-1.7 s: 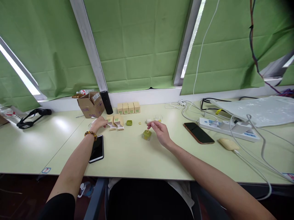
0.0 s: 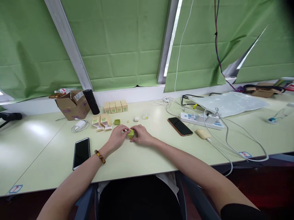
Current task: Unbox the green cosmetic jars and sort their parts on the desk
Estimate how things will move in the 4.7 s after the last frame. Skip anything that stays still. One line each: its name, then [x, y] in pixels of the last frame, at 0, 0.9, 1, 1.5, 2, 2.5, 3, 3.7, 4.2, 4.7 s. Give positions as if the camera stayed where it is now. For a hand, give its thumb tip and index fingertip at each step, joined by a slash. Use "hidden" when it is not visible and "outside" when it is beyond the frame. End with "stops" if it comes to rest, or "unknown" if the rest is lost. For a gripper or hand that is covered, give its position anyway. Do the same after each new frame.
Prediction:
green jar shell: [130, 133] [127, 129] [127, 129] [129, 126] [128, 128] [128, 129] [121, 124] [123, 130] stops
clear plastic jar cover: [130, 137] [130, 129] [130, 129] [131, 127] [132, 128] [131, 131] [130, 130] [136, 121] [140, 124] [135, 118]
white inner cosmetic pot: hidden hidden hidden hidden [132, 128] [128, 126] [125, 125] [126, 131] stops
left hand: [129, 131]/[130, 132] [127, 124]/[125, 127] [127, 124]/[125, 127] [128, 124]/[127, 125] [129, 126]/[127, 125] [128, 125]/[127, 126] [120, 119]/[119, 122] [124, 125]/[122, 128] stops
right hand: [130, 141]/[130, 132] [129, 133]/[127, 130] [129, 132]/[127, 130] [132, 129]/[132, 123] [133, 133]/[135, 122] [134, 125]/[130, 129] [132, 129]/[131, 128] [141, 117]/[140, 123] [145, 118]/[146, 124] [135, 124]/[138, 115]

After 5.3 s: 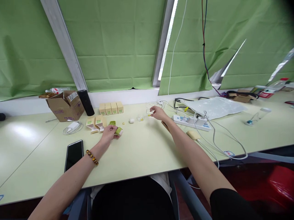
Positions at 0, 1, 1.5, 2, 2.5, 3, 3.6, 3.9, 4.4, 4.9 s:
green jar shell: [118, 131] [118, 131] [116, 126] [123, 125] stops
clear plastic jar cover: [150, 112] [146, 117] stops
white inner cosmetic pot: [121, 133] [121, 133] [121, 127] [126, 126] [127, 128] [125, 127] [126, 127] [127, 127] [126, 129] [124, 128]
left hand: [119, 125]/[117, 128] [119, 125]/[117, 128] [117, 122]/[115, 125] [120, 124]/[118, 126] [128, 131]/[123, 123] [123, 127]/[126, 124] [125, 127]/[124, 122] [124, 129]/[123, 123] [124, 131]/[126, 125] [121, 130]/[125, 127]
right hand: [151, 115]/[150, 111] [151, 118]/[146, 111] [128, 124]/[129, 121] [122, 131]/[126, 125] [129, 130]/[127, 126] [127, 130]/[126, 124] [128, 130]/[124, 123] [128, 129]/[124, 125] [127, 130]/[122, 127] [127, 130]/[121, 126]

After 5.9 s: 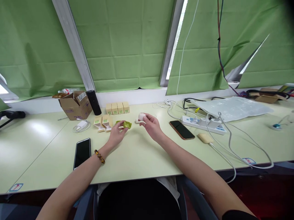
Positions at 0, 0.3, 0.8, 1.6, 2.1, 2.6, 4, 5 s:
white inner cosmetic pot: [142, 116] [144, 115] [139, 121] [133, 120] [133, 121] [133, 121] [134, 119] hidden
right hand: [144, 117]/[142, 115] [147, 114]/[144, 116] [138, 125]/[140, 115] [132, 122]/[131, 119] [134, 123]/[132, 119] [141, 121]/[137, 119] [136, 121]/[133, 119] [130, 122]/[130, 123]

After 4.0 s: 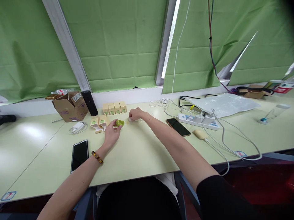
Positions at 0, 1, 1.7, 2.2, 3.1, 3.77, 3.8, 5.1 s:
green jar shell: [119, 123] [119, 123] [127, 124] [132, 122] [131, 127] [130, 126] [130, 126] [130, 128]
left hand: [121, 125]/[118, 120] [120, 125]/[118, 120] [126, 129]/[124, 119] [127, 129]/[124, 121] [126, 129]/[128, 128] [127, 129]/[126, 126] [127, 129]/[125, 124] [125, 131]/[129, 126]
right hand: [134, 121]/[130, 119] [128, 122]/[127, 123] [128, 130]/[124, 118] [135, 125]/[130, 120] [133, 131]/[130, 124] [130, 131]/[130, 123] [130, 131]/[130, 123] [134, 129]/[130, 129]

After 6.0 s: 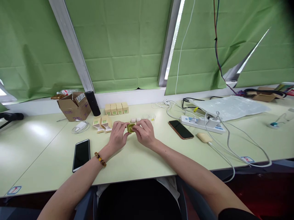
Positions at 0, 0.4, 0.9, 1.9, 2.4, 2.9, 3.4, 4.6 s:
green jar shell: [130, 128] [124, 126] [127, 132] [126, 133] [125, 134] [125, 133] [122, 121] [122, 122]
tiny yellowish jar spatula: hidden [134, 128] [136, 114] [129, 120] stops
left hand: [128, 131]/[130, 124] [123, 129]/[123, 124] [126, 135]/[126, 132] [124, 137]/[123, 137] [119, 130]/[118, 124] [120, 127]/[119, 124] [121, 126]/[117, 124] [120, 126]/[119, 121]
right hand: [134, 128]/[131, 129] [135, 128]/[135, 129] [138, 115]/[139, 115] [131, 118]/[130, 119] [138, 138]/[136, 133] [126, 137]/[125, 130] [125, 124]/[124, 121] [131, 118]/[129, 117]

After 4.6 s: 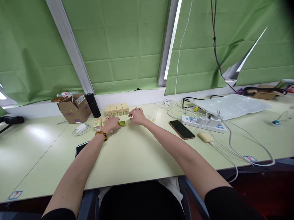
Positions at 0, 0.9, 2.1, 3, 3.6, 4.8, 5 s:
left hand: [120, 127]/[119, 123] [121, 127]/[120, 126] [120, 127]/[120, 125] [127, 142]/[129, 138] stops
right hand: [131, 119]/[129, 118] [130, 124]/[128, 124] [134, 139]/[132, 139] [133, 140]/[130, 140] [137, 115]/[135, 113] [129, 111]/[127, 106] [130, 107]/[131, 102]

